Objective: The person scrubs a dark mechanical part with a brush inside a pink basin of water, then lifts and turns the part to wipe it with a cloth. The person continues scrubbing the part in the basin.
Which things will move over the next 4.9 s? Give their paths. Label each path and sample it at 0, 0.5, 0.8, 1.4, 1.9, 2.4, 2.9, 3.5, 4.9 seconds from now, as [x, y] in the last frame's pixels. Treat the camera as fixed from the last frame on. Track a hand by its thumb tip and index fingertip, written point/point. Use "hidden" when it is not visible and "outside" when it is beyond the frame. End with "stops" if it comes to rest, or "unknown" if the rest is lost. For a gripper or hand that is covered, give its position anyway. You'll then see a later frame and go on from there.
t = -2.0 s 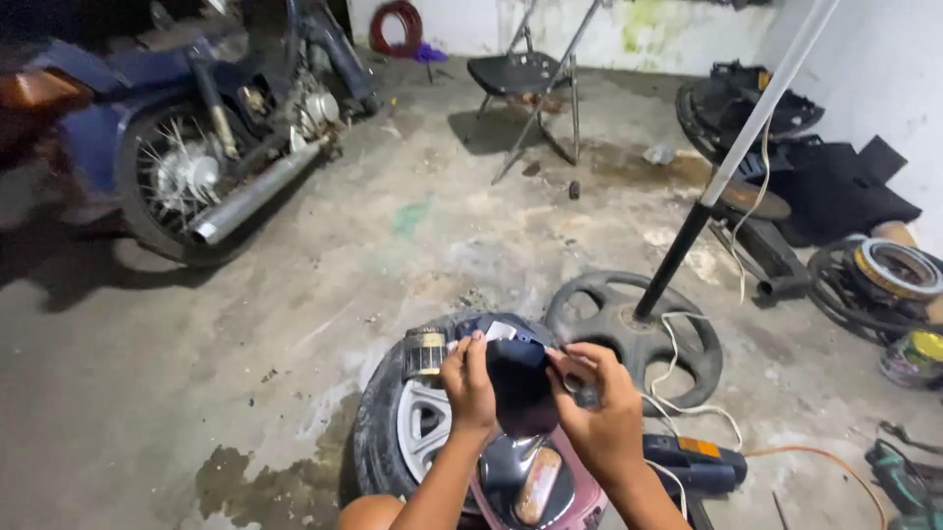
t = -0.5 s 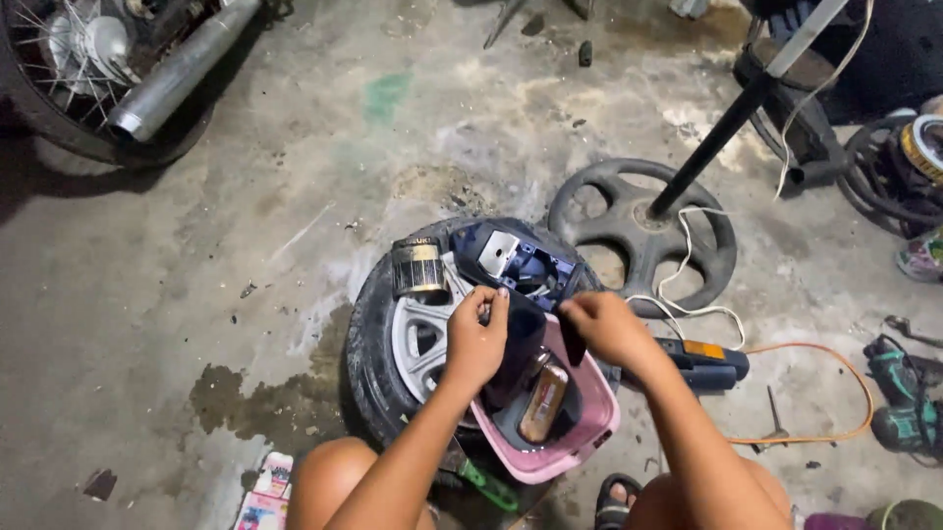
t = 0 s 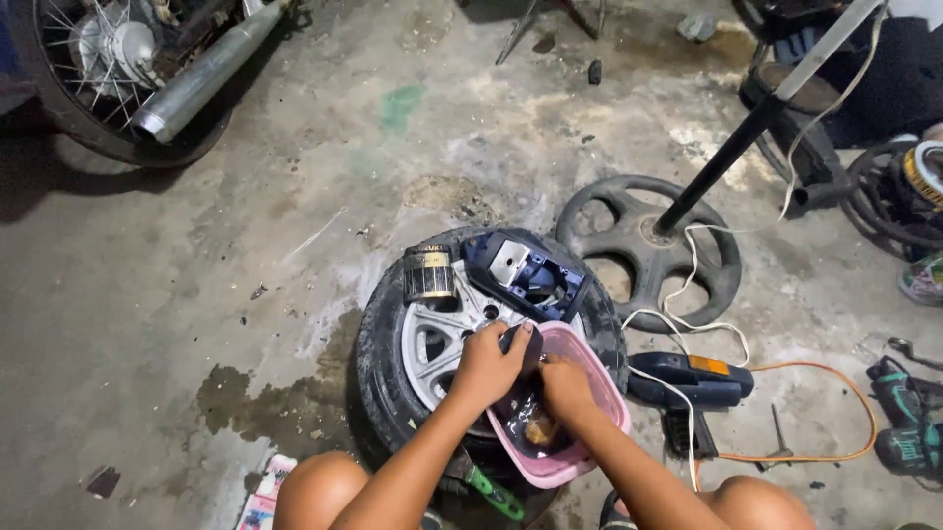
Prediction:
dark glossy plastic cover: [520, 356] [524, 364] [515, 382] [517, 399] [519, 394] [514, 397] [517, 402] [524, 392] [525, 394]
left hand: [526, 328]/[512, 348] [533, 379]/[531, 365] [526, 386]/[535, 364] [531, 409]/[527, 413] [530, 404]/[524, 409] [527, 409]/[519, 411] [528, 414]/[518, 418] [531, 412]/[526, 412] [530, 409]/[520, 419]
right hand: [545, 373]/[538, 373] [547, 355]/[536, 340] [530, 381]/[517, 354] [545, 393]/[531, 363] [547, 383]/[528, 358] [521, 422]/[516, 360] [517, 441]/[517, 367] [529, 405]/[534, 351] [527, 409]/[531, 357]

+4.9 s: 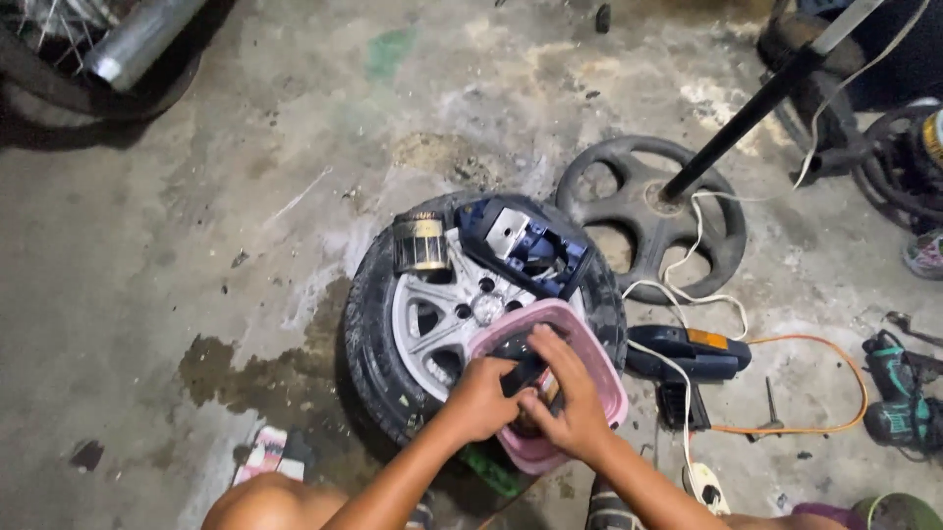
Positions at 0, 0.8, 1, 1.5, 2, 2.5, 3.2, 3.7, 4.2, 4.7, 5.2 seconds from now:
dark glossy plastic cover: [520, 374] [511, 375] [517, 367] [513, 373] [507, 378] [506, 376] [505, 375] [510, 374] [510, 367] [508, 354] [513, 357]
left hand: [526, 390]/[515, 400] [521, 387]/[520, 384] [526, 383]/[519, 382] [516, 388]/[514, 386] [504, 394]/[523, 379] [506, 392]/[519, 374] [502, 391]/[514, 381] [522, 384]/[516, 378] [516, 379]/[512, 387] [514, 376]/[509, 357] [518, 380]/[515, 369]
right hand: [524, 395]/[529, 339] [524, 421]/[518, 358] [540, 383]/[534, 338] [522, 405]/[518, 346] [512, 432]/[508, 366] [528, 418]/[503, 364] [517, 423]/[503, 359] [513, 421]/[506, 354] [519, 391]/[520, 341] [518, 383]/[525, 331] [519, 380]/[527, 326]

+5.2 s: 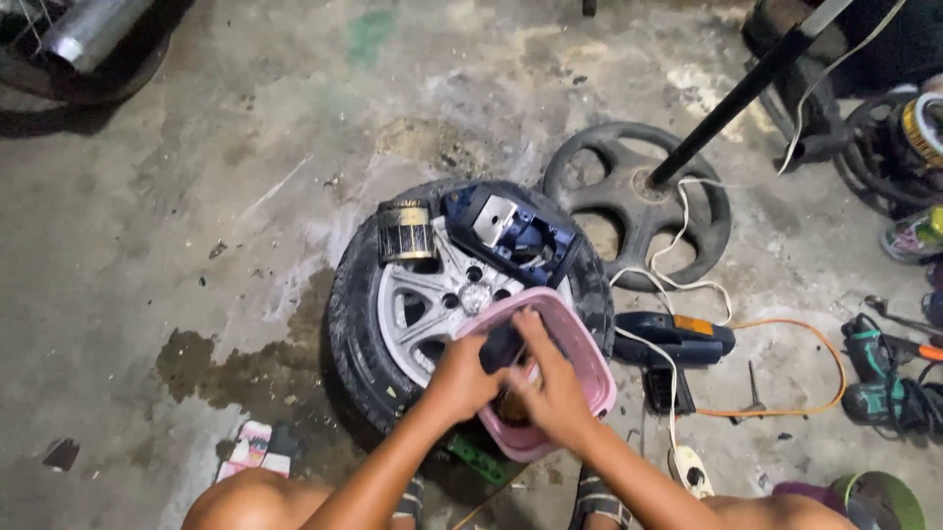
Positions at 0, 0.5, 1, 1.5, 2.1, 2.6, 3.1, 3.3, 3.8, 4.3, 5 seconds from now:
dark glossy plastic cover: [501, 347] [496, 364] [496, 367] [512, 343] [512, 347] [502, 367] [496, 367] [501, 374] [494, 363] [491, 363] [497, 370]
small dark piece of sandpaper: hidden hidden hidden [554, 332] [561, 349] [534, 355] [498, 362] hidden hidden hidden hidden
left hand: [506, 371]/[503, 360] [502, 379]/[501, 372] [509, 362]/[505, 355] [514, 372]/[504, 364] [511, 379]/[505, 374] [507, 384]/[500, 379] [502, 381]/[507, 375] [512, 378]/[502, 377] [509, 368]/[505, 364] [510, 373]/[499, 373] [500, 384]/[502, 383]
right hand: [507, 371]/[515, 315] [503, 402]/[500, 336] [506, 397]/[492, 343] [556, 343]/[543, 315] [562, 366]/[557, 329] [537, 374]/[505, 355] [527, 381]/[505, 360] [510, 384]/[508, 358] [502, 419]/[501, 339] [500, 438]/[496, 351] [503, 422]/[504, 347]

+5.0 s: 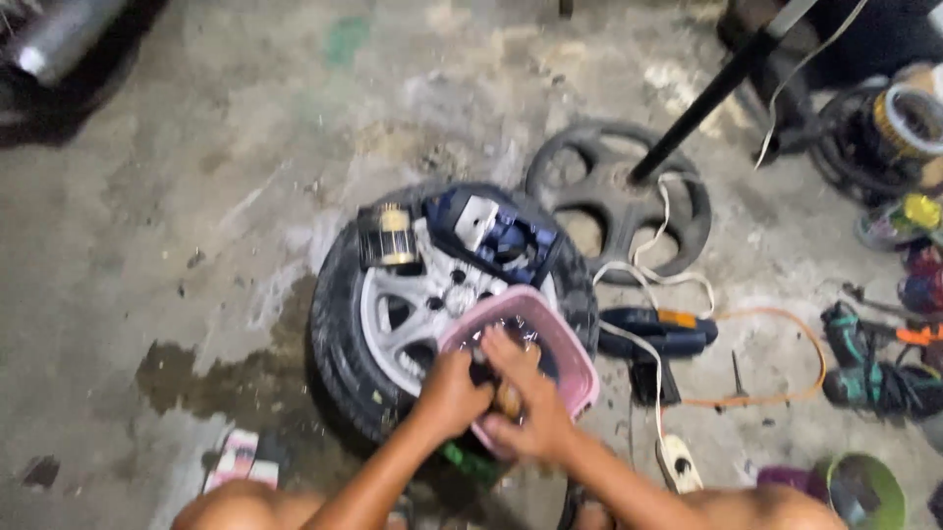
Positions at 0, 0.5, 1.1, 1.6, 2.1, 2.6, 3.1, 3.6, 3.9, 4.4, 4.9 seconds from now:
dark glossy plastic cover: [480, 370] [488, 356] [494, 354] [491, 358] [484, 366] [479, 368] [488, 367] [514, 353] stops
left hand: [485, 383]/[487, 382] [491, 383]/[483, 389] [488, 386]/[484, 389] [508, 381]/[496, 377] [488, 385]/[490, 389] [487, 385]/[487, 391] [500, 377]/[500, 385] [519, 385]/[517, 394] [519, 381]/[516, 392] [527, 371]/[524, 383] [530, 375]/[519, 384]
right hand: [486, 422]/[486, 347] [486, 397]/[490, 325] [501, 370]/[511, 319] [491, 382]/[497, 321] [474, 414]/[488, 336] [464, 428]/[482, 337] [469, 423]/[493, 338] [503, 362]/[522, 318] [513, 352]/[526, 319] [500, 377]/[522, 326] [523, 359]/[525, 325]

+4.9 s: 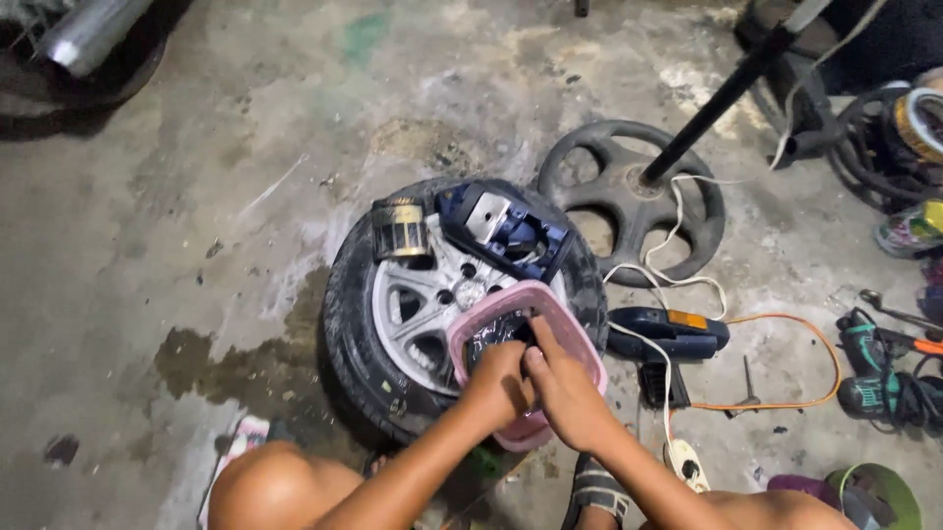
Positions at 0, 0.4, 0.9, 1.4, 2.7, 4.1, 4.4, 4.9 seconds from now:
dark glossy plastic cover: [525, 342] [528, 357] [522, 345] [495, 338] [503, 338] [485, 344] stops
small dark piece of sandpaper: [530, 314] [532, 315] [523, 314] hidden hidden hidden hidden [477, 349]
left hand: [537, 367]/[526, 376] [526, 390]/[531, 386] [522, 377]/[521, 377] [492, 367]/[490, 361] [502, 365]/[501, 360] [496, 359]/[496, 350] [503, 372]/[501, 348] [493, 369]/[493, 357]
right hand: [531, 350]/[533, 318] [525, 334]/[535, 313] [515, 354]/[524, 315] [523, 322]/[519, 320] [540, 369]/[538, 339] [516, 364]/[491, 337] [499, 374]/[474, 356] [506, 367]/[494, 353]

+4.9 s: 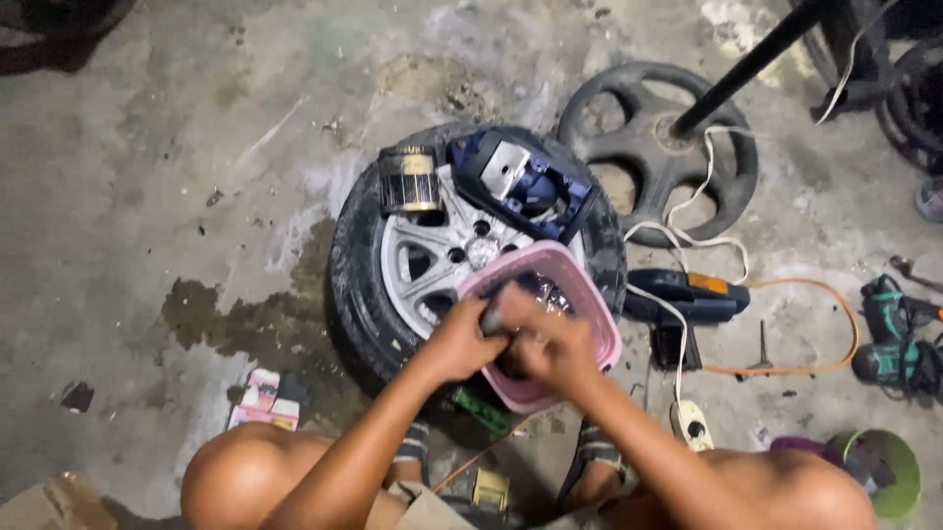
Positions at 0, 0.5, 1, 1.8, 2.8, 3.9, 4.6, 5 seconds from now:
small dark piece of sandpaper: [492, 317] [519, 297] [522, 290] [500, 321] [539, 281] hidden hidden hidden
right hand: [522, 335]/[510, 321] [540, 310]/[522, 298] [545, 308]/[528, 298] [525, 334]/[512, 325] [546, 352]/[530, 294] [534, 313]/[521, 284] [533, 306]/[523, 283] [532, 319]/[521, 288]

